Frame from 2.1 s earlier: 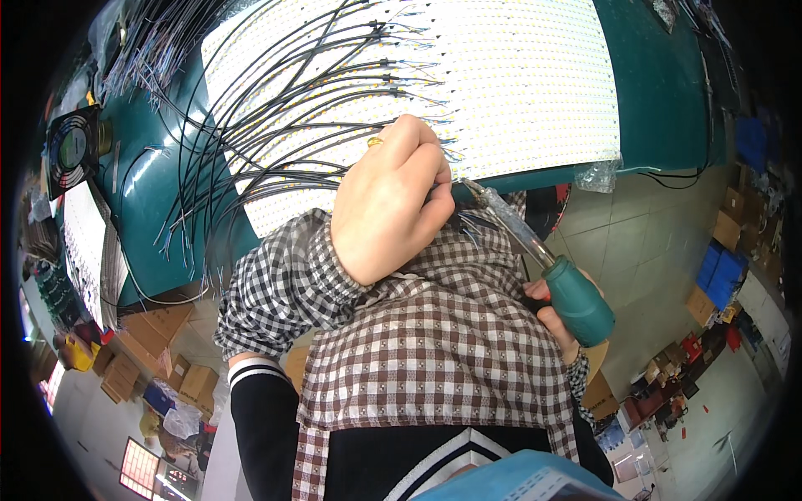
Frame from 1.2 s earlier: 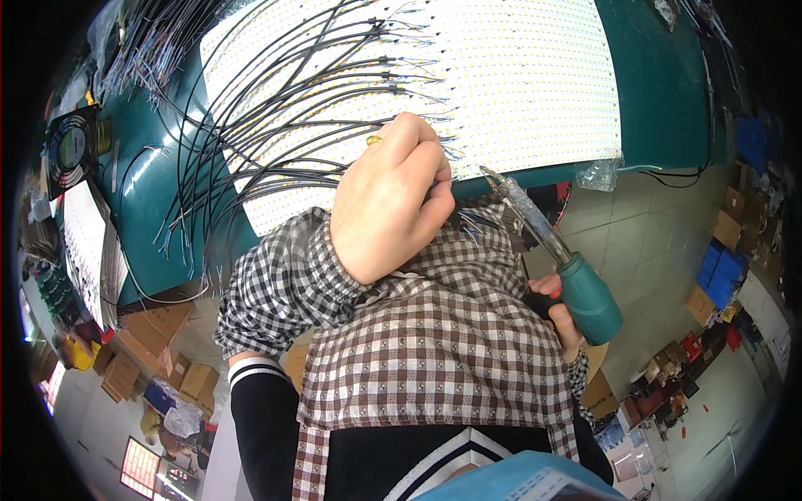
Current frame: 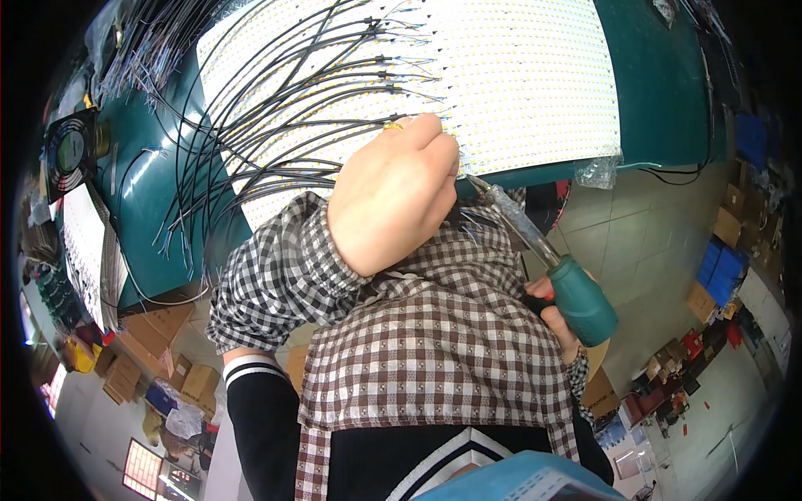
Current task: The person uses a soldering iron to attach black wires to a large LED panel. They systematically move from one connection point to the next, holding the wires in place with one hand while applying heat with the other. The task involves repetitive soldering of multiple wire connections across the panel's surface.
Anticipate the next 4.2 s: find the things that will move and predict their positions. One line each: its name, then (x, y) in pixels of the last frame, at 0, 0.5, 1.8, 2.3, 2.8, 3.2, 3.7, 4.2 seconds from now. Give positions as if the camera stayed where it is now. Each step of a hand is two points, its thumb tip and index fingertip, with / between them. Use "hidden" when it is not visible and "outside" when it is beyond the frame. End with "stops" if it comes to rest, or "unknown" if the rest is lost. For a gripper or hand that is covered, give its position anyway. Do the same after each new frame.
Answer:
green soldering gun: (571, 286) (569, 283) (644, 238) (696, 173) (688, 144) (688, 201) (693, 162) (694, 149)
right hand: (536, 313)/(547, 268) (529, 313)/(546, 262) (621, 262)/(619, 215) (687, 195)/(670, 155) (699, 157)/(667, 127) (693, 221)/(668, 186) (704, 182)/(669, 145) (702, 171)/(667, 136)

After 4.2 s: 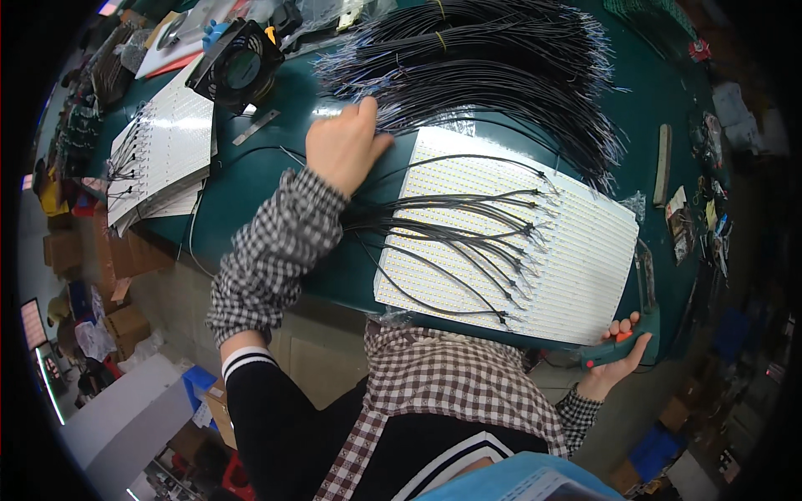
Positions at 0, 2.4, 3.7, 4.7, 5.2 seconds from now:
green soldering gun: (647, 324) (647, 343) (653, 347) (652, 326) (647, 329)
right hand: (648, 336)/(634, 315) (646, 356)/(637, 333) (651, 365)/(642, 342) (653, 340)/(640, 315) (649, 341)/(637, 318)

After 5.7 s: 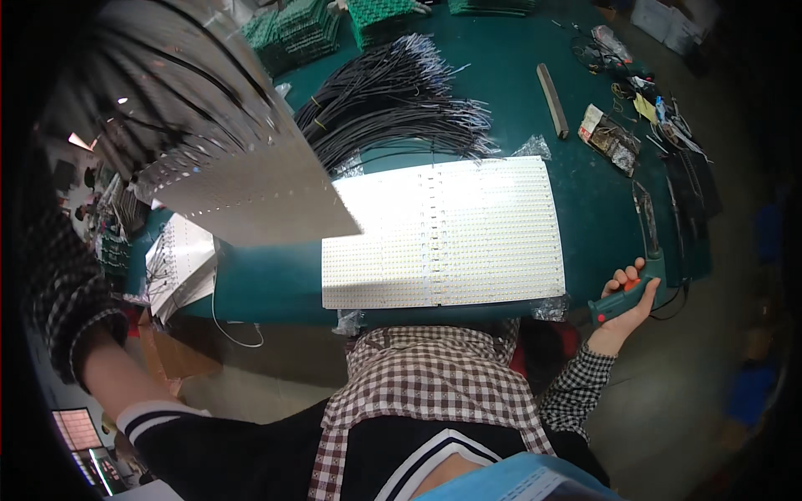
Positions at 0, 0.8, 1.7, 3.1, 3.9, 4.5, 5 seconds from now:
green soldering gun: (653, 267) (662, 282) (647, 244) (645, 227) hidden (567, 171) (564, 179)
white LED panel: (441, 234) (441, 234) (442, 234) (423, 236) stops
small bunch of black wires: hidden (423, 160) (376, 233) (344, 258) (349, 248) (356, 239) (360, 244)
right hand: (658, 281)/(641, 260) (665, 296)/(648, 279) (650, 260)/(630, 242) (650, 246)/(620, 229) unknown

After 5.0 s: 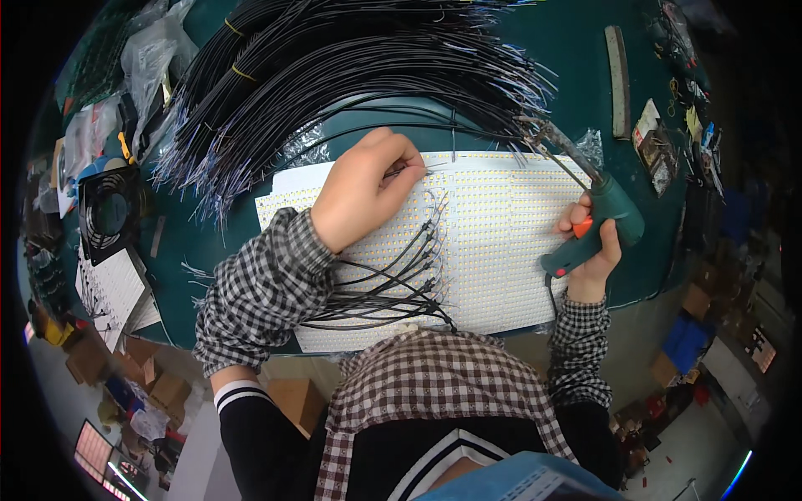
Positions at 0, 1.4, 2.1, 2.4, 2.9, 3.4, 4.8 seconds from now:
green soldering gun: (609, 204) (577, 266) (561, 269) (560, 269) (566, 271) (581, 269) (595, 270)
left hand: (416, 171)/(414, 164) (432, 180)/(423, 175) (432, 182)/(424, 177) (433, 182)/(423, 176) (434, 182)/(424, 177) (428, 181)/(419, 173) (435, 198)/(431, 189)
right hand: (611, 223)/(578, 195) (553, 295)/(550, 253) (522, 298)/(536, 261) (520, 297)/(535, 260) (525, 298)/(540, 262) (555, 292)/(553, 252) (577, 295)/(566, 256)

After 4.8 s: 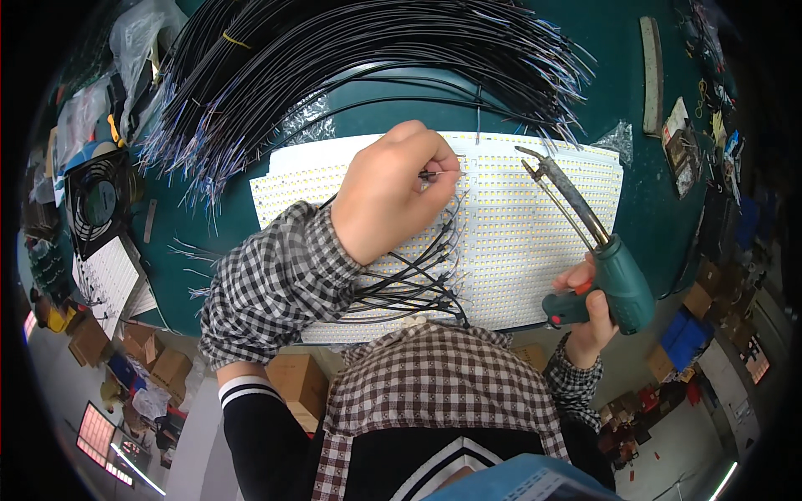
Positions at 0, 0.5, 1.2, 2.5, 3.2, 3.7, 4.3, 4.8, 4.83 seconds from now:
green soldering gun: (615, 269) (598, 278) (581, 281) (579, 282) (585, 285) (603, 283) (616, 287) stops
left hand: (449, 177)/(446, 168) (445, 174)/(439, 168) (449, 179)/(442, 172) (449, 181)/(443, 176) (449, 181)/(443, 176) (450, 230)/(438, 218) (452, 211)/(453, 189) (461, 194)/(458, 183) (462, 194)/(458, 183)
right hand: (596, 294)/(586, 250) (572, 306)/(570, 258) (542, 307)/(553, 275) (535, 308)/(553, 273) (555, 310)/(552, 281) (575, 310)/(576, 264) (593, 313)/(592, 262) stops

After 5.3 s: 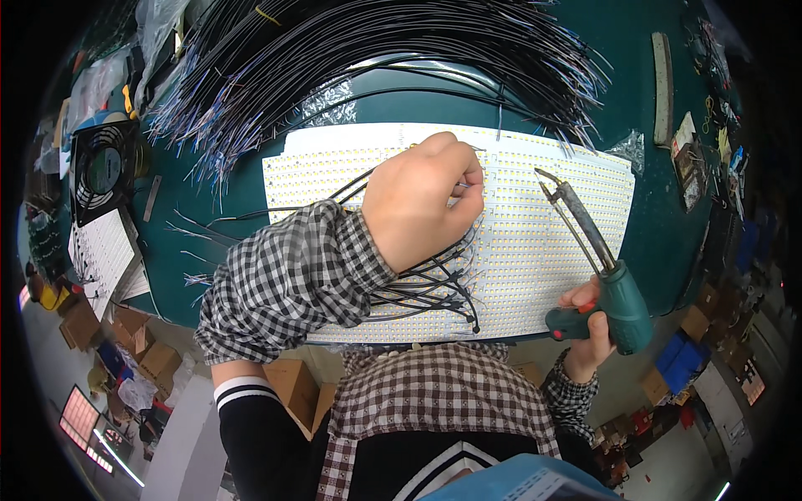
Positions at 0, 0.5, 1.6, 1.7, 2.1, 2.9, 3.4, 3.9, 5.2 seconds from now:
green soldering gun: (619, 291) (601, 297) (584, 295) (583, 295) (593, 297) (609, 300) (612, 302) (610, 302) (582, 304)
left hand: (470, 187)/(467, 178) (466, 185)/(464, 180) (465, 187)/(466, 181) (466, 187)/(465, 181) (466, 187)/(466, 181) (456, 227)/(454, 213) (471, 203)/(466, 193) stops
right hand: (598, 318)/(590, 275) (572, 324)/(570, 284) (550, 318)/(554, 295) (548, 318)/(553, 296) (562, 321)/(560, 292) (586, 323)/(585, 279) (590, 327)/(589, 278) (588, 326)/(586, 281) (538, 326)/(555, 291)

